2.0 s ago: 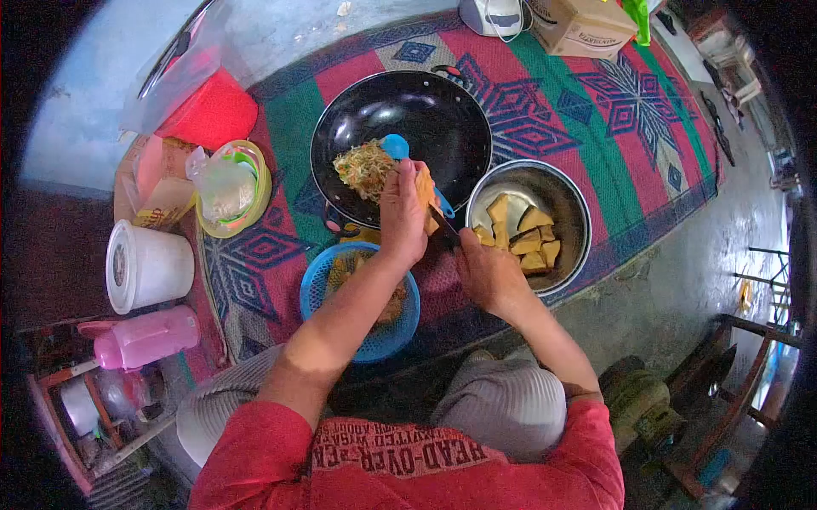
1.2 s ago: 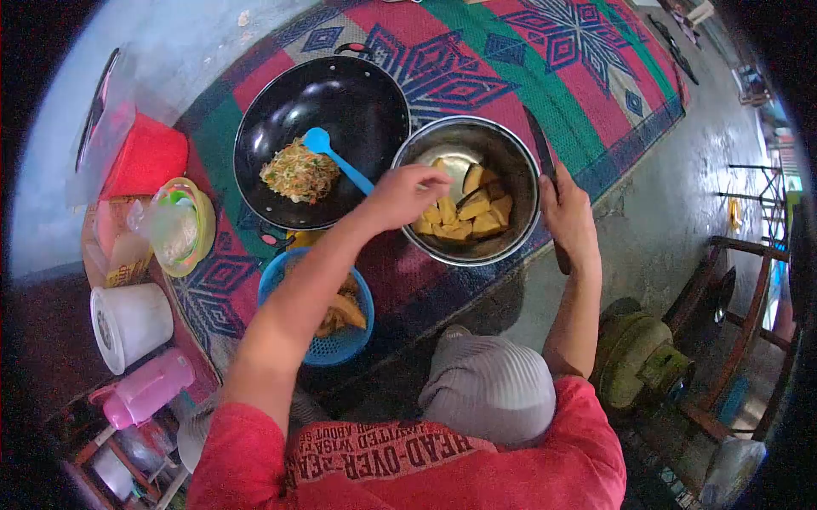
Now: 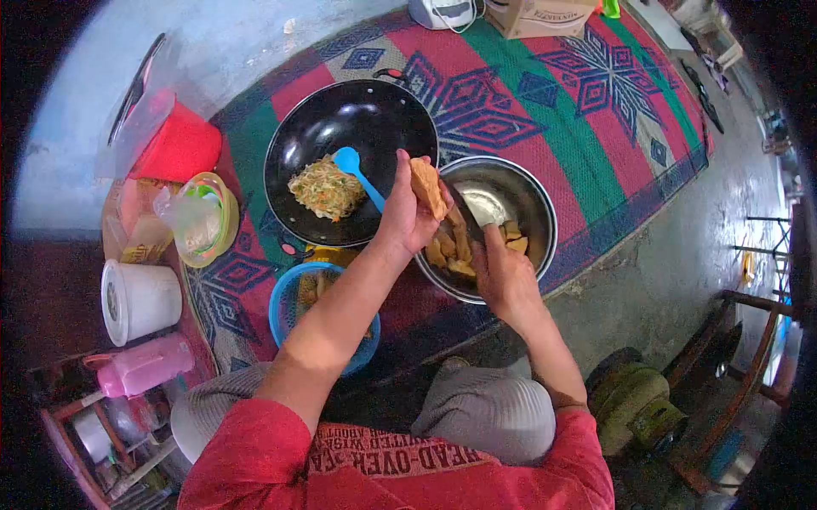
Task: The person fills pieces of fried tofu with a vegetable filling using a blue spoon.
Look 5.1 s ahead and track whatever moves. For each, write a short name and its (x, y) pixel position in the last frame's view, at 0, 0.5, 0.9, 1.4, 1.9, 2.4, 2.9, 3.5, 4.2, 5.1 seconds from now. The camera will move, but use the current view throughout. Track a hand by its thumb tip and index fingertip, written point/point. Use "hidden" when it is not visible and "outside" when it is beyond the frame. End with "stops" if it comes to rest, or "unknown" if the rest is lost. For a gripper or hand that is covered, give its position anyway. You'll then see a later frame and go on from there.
dark-bladed knife: (475, 232) (403, 236) (369, 237) (359, 263) (505, 234) (565, 237) (550, 240) (435, 239) (361, 257) (450, 234)
fried tofu piece: (428, 187) (374, 211) (337, 218) (318, 221) (346, 322) hidden hidden hidden hidden hidden
fried tofu piece: hidden hidden hidden hidden hidden (500, 255) (488, 208) (399, 205) (330, 227) (285, 219)
left hand: (396, 155)/(425, 162) (345, 177)/(376, 184) (312, 181)/(335, 186) (289, 190)/(315, 190) (359, 292)/(361, 287) (495, 255)/(510, 239) (481, 201)/(488, 193) (366, 176)/(401, 183) (305, 202)/(330, 199) (255, 203)/(281, 199)
right hand: (478, 250)/(487, 239) (415, 253)/(427, 245) (388, 260)/(397, 251) (380, 285)/(389, 272) (506, 232)/(514, 223) (562, 240)/(569, 239) (549, 244)/(555, 245) (443, 259)/(453, 251) (380, 276)/(388, 265) (461, 257)/(468, 240)

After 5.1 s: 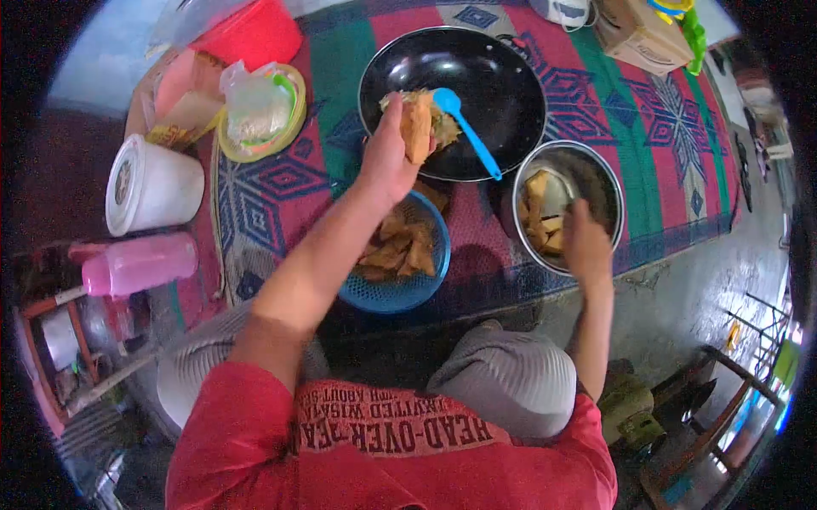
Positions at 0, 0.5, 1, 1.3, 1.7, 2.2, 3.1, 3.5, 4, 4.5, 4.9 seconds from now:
dark-bladed knife: (569, 200) (567, 197) (551, 211) stops
fried tofu piece: (416, 126) (354, 169) (330, 239) (335, 236) (335, 235) (329, 226) (323, 209) (321, 200) (269, 172) (223, 232) (231, 238)
handful of fried tofu pieces: hidden hidden hidden hidden hidden hidden hidden (344, 219) (488, 123) (470, 117) (470, 117)
left hand: (391, 97)/(418, 105) (364, 145)/(372, 148) (337, 254)/(332, 230) (343, 252)/(338, 231) (341, 249)/(336, 229) (336, 239)/(332, 218) (333, 220)/(329, 202) (333, 209)/(328, 193) (283, 182)/(277, 163) (233, 244)/(229, 217) (248, 257)/(241, 220)
right hand: (567, 224)/(574, 211) (568, 201)/(574, 190) (389, 237)/(389, 203) (384, 229)/(389, 194) (368, 274)/(359, 251) (367, 228)/(373, 210) (351, 222)/(370, 194) (356, 239)/(355, 214) (481, 128)/(493, 112) (413, 262)/(373, 236) (411, 266)/(378, 245)

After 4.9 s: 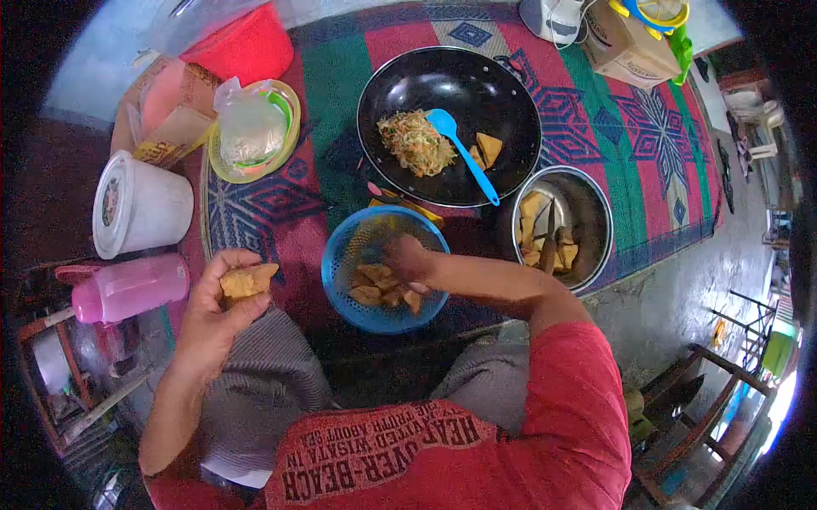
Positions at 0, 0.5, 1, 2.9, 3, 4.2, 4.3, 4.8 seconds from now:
fried tofu piece: (248, 280) (247, 285) (246, 284) (239, 210) (233, 215) (201, 299) (205, 288) (202, 300)
fried tofu piece: hidden (407, 301) (472, 134) hidden hidden hidden hidden hidden
handful of fried tofu pieces: hidden hidden (372, 286) (395, 283) (369, 282) (482, 129) (469, 133) (469, 133)
handful of fried tofu pieces: hidden hidden hidden hidden hidden (365, 264) (365, 264) (379, 283)
left hand: (268, 301)/(256, 261) (269, 306)/(258, 268) (264, 306)/(254, 265) (253, 228)/(253, 192) (247, 235)/(245, 197) (229, 317)/(202, 272) (232, 309)/(207, 263) (232, 322)/(206, 274)
right hand: (411, 289)/(377, 268) (420, 301)/(397, 283) (476, 151)/(481, 130) (361, 285)/(359, 274) (362, 288)/(358, 273) (485, 125)/(482, 103) (465, 145)/(453, 116) (375, 294)/(363, 282)

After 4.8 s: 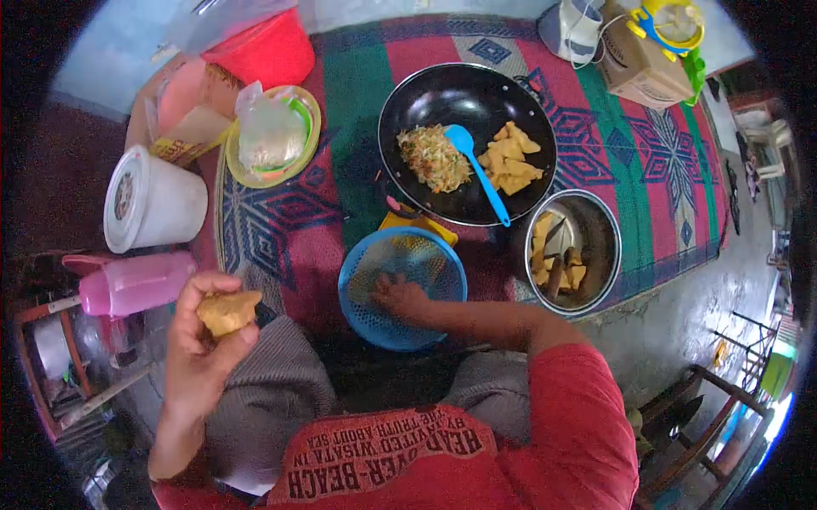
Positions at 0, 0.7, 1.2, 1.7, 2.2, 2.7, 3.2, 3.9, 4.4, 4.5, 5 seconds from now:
blue plastic spoon: (479, 171) (479, 171) (477, 147) (491, 124) (482, 137) stops
fried tofu piece: (229, 311) (222, 329) (237, 303) (324, 199) (386, 183) (412, 183) (423, 181) (382, 171) (387, 177) (385, 177) (401, 174)
handful of fried tofu pieces: (393, 296) (512, 168) hidden hidden hidden hidden hidden hidden hidden hidden hidden
left hand: (258, 333)/(232, 285) (251, 350)/(226, 301) (261, 326)/(244, 279) (340, 206)/(337, 185) (386, 173)/(385, 168) (418, 188)/(409, 180) (422, 189)/(413, 171) (380, 170)/(378, 157) (383, 175)/(383, 167) (382, 175)/(383, 166) (398, 171)/(397, 162)
right hand: (387, 306)/(375, 294) (505, 169)/(516, 145) (488, 166)/(488, 153) (509, 149)/(507, 130) (465, 224)/(461, 219) (434, 204)/(436, 188) (437, 190)/(433, 183) (441, 171)/(447, 156) (433, 171)/(437, 158) (436, 170)/(438, 159) (442, 158)/(441, 149)

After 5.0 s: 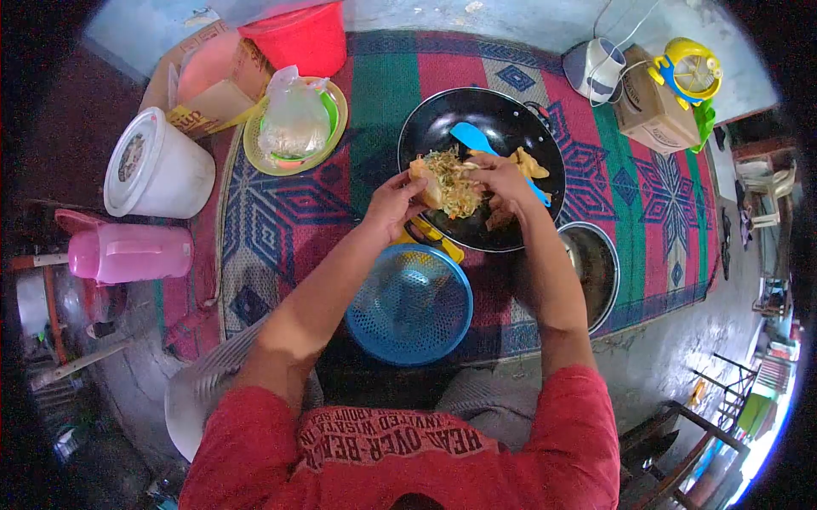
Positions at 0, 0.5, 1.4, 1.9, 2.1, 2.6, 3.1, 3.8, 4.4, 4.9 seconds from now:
fried tofu piece: (425, 184) (438, 189) (443, 175) (445, 174) (445, 172) (450, 169) (454, 172) (450, 173) (447, 179) (443, 181)
pinch of shredded vegetable filling: (468, 177) (447, 178) (449, 176) (451, 172) (452, 171) (451, 169) (456, 169) (452, 171) (449, 175) (445, 181)
left hand: (424, 180)/(423, 172) (435, 184)/(432, 174) (440, 175)/(438, 165) (446, 180)/(438, 166) (446, 180)/(441, 166) (448, 178)/(446, 164) (451, 176)/(448, 162) (451, 184)/(448, 166) (444, 183)/(442, 166) (445, 190)/(440, 175)
right hand: (467, 175)/(466, 166) (449, 190)/(451, 171) (469, 182)/(474, 166) (456, 180)/(462, 171) (464, 181)/(463, 171) (462, 173)/(473, 169) (457, 183)/(463, 167) (459, 176)/(463, 174) (454, 194)/(456, 172) (452, 192)/(458, 181)

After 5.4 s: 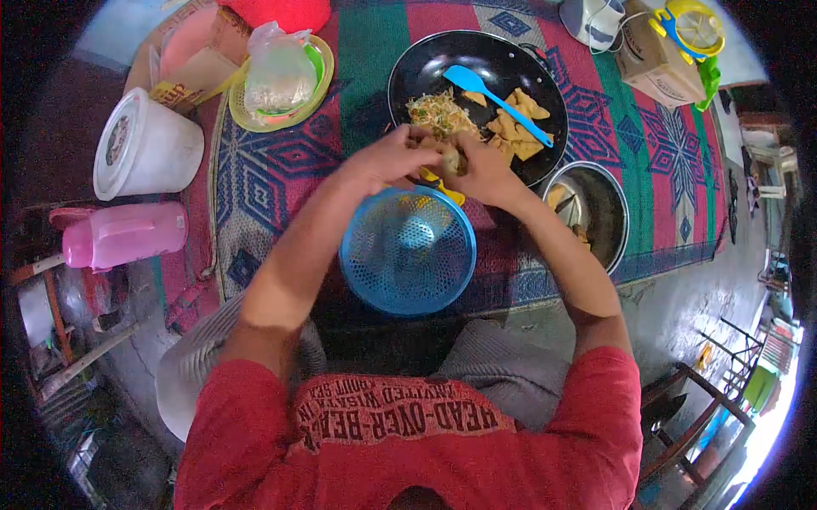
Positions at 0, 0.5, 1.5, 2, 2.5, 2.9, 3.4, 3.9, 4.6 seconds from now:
blue plastic colander: (407, 250) (423, 264) (387, 247) stops
fried tofu piece: (442, 158) (430, 249) (406, 259) stops
fried tofu piece: hidden (507, 154) (493, 151) (434, 126) (433, 122) (420, 114) (422, 111) (424, 118) (422, 124)
left hand: (439, 153)/(430, 138) (428, 148)/(423, 142) (360, 194)/(366, 183) (442, 134)/(431, 120) (435, 127)/(430, 115) (417, 113)/(417, 105) (421, 107)/(424, 105) (422, 117)/(424, 112) (423, 123)/(423, 114)
right hand: (443, 178)/(450, 148) (435, 256)/(428, 245) (499, 153)/(506, 136) (446, 146)/(455, 136) (458, 126)/(457, 120) (465, 139)/(469, 130) (458, 129)/(456, 120) (461, 146)/(464, 129) (475, 128)/(478, 125)

